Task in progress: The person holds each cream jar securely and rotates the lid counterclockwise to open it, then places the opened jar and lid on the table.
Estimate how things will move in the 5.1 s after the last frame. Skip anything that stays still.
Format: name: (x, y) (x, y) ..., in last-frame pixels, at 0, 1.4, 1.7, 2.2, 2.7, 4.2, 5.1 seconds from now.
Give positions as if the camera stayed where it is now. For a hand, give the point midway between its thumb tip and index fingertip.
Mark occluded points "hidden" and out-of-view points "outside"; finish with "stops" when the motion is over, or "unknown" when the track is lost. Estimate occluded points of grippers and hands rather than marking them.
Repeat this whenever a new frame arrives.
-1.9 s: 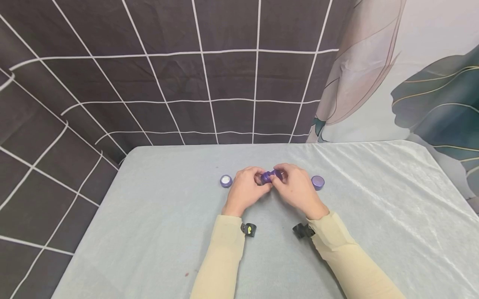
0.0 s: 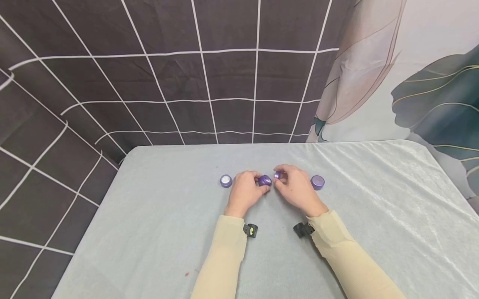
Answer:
left hand: (269, 183) (265, 183) (265, 183) (265, 183) (265, 183) (269, 177) (293, 177)
right hand: (278, 176) (279, 180) (280, 182) (279, 183) (279, 183) (288, 178) (310, 167)

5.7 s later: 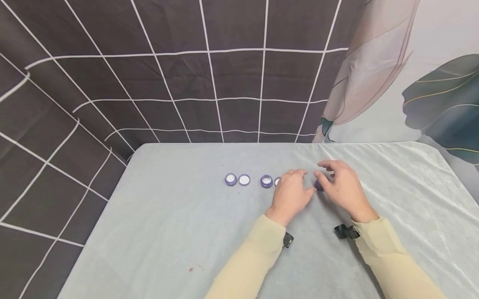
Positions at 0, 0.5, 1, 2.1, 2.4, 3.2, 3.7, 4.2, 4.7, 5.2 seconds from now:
left hand: (314, 180) (321, 185) (325, 187) (324, 186) (324, 186) (321, 185) (319, 182) stops

